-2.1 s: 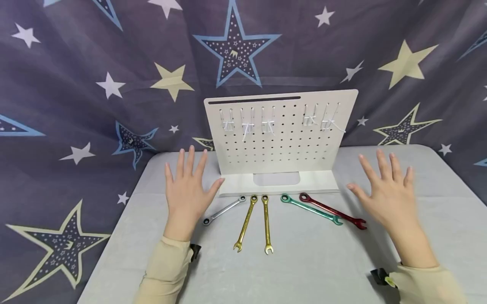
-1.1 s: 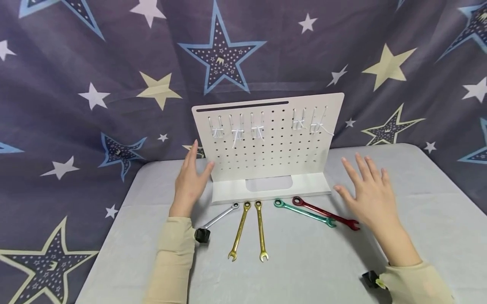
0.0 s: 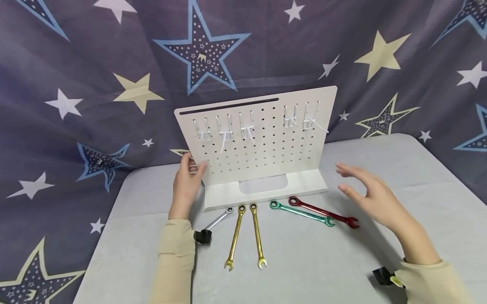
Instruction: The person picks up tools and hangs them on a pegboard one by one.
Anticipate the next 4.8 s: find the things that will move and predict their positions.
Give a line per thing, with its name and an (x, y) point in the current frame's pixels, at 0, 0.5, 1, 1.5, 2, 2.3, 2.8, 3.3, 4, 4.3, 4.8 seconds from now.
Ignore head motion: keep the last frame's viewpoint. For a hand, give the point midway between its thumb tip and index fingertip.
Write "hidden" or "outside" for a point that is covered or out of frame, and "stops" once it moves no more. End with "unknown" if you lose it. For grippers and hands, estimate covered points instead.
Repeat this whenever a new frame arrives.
red wrench: (323, 212) (323, 212) (323, 212) (321, 214) (324, 216) (324, 211) (325, 193) (327, 178) (333, 167) (336, 164) (331, 165)
right hand: (331, 175) (325, 196) (327, 217) (332, 221) (331, 221) (329, 217) (326, 200) (330, 187) (328, 182) stops

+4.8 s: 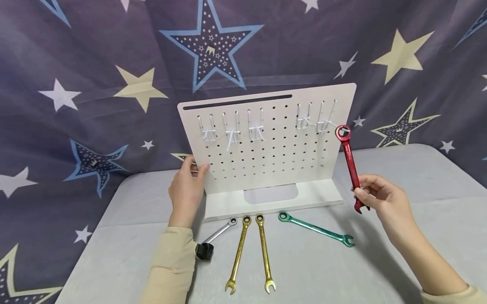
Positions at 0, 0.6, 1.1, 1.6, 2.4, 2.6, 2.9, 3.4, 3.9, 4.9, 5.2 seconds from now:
red wrench: (352, 169) (341, 165) (333, 159) (330, 152) (321, 148) stops
right hand: (347, 186) (333, 180) (328, 172) (324, 164) (323, 164) (327, 166) (321, 182) (314, 208) (307, 229) (311, 235) (310, 239)

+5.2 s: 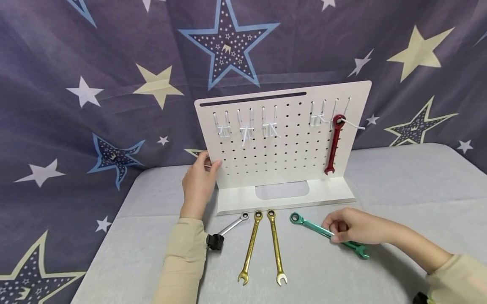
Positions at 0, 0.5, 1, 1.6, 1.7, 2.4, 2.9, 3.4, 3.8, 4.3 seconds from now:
green wrench: (330, 234) (329, 231) (329, 204) (336, 177) (336, 174) (333, 158) (328, 155) (323, 150) (322, 148) (318, 144)
right hand: (322, 235) (324, 232) (321, 205) (329, 181) (329, 179) (325, 162) (320, 158) (315, 154) stops

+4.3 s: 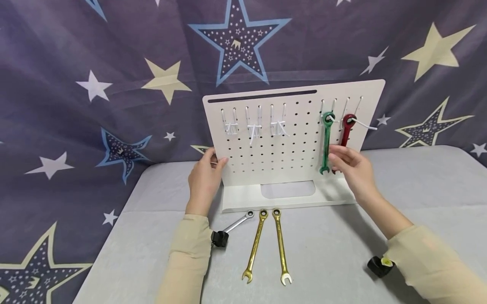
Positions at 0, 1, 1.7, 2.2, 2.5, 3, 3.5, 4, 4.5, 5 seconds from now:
left hand: (219, 155) (219, 155) (219, 155) (219, 155) (219, 155) (218, 157) (211, 166) (225, 200) (228, 223) (230, 227)
right hand: (322, 151) (360, 147) (358, 137) (351, 136) stops

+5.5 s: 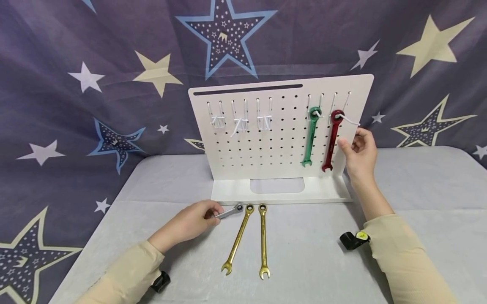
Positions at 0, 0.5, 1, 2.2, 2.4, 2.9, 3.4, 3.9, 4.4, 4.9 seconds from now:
silver wrench: (217, 218) (230, 200) (249, 173) (262, 149) (262, 147) (263, 143) (263, 142) (264, 141) stops
left hand: (217, 217) (229, 200) (246, 174) (259, 148) (259, 145) (260, 141) (260, 138) (261, 140) (255, 146) (249, 163)

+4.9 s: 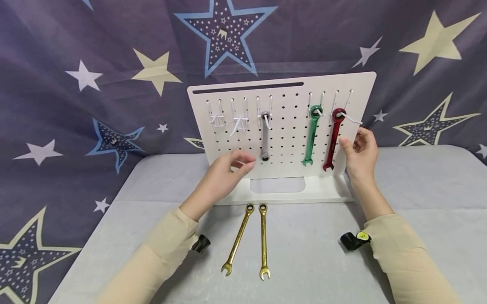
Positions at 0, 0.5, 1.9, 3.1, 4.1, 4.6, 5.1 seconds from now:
gold wrench: (239, 238) (239, 238) (234, 236) (226, 220) (226, 178) (228, 165) (228, 164)
left hand: (249, 163) (240, 194) (235, 223) (232, 210) (225, 168) (225, 156) (226, 156)

